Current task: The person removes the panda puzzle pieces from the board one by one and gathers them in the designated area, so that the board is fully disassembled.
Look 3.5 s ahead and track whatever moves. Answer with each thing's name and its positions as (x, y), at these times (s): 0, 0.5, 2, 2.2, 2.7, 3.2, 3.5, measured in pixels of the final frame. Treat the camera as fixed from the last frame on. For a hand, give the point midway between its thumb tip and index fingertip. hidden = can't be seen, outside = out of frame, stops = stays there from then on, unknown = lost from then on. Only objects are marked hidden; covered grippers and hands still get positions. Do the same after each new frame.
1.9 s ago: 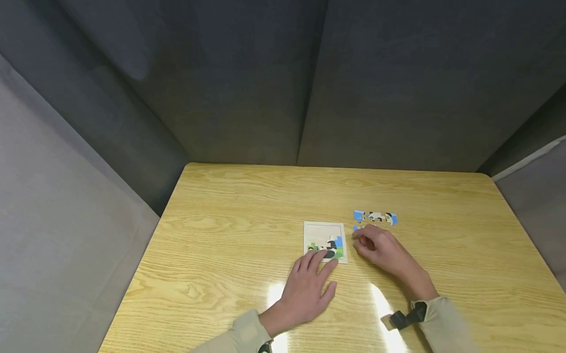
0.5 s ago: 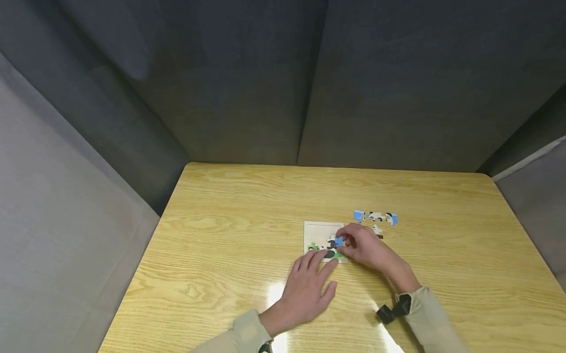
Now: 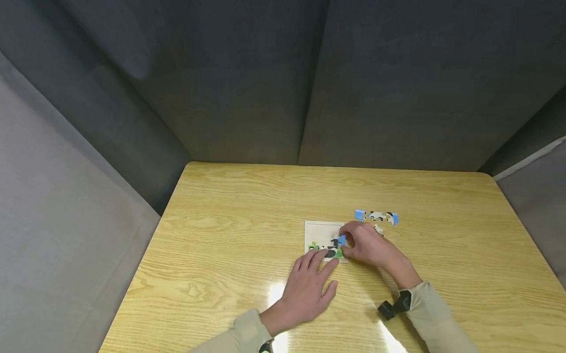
blue and black puzzle piece: (340, 241) (345, 239) (393, 233) stops
right hand: (347, 240) (352, 239) (399, 232) stops

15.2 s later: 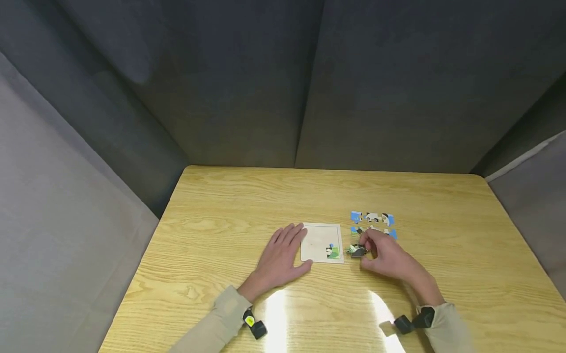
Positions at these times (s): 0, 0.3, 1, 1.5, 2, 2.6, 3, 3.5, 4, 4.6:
black and white panda body puzzle piece: (357, 251) (370, 250) (376, 250) stops
right hand: (369, 252) (382, 251) (387, 251) (388, 250) (386, 249) (353, 248) (341, 249) (338, 248) (339, 254) unknown

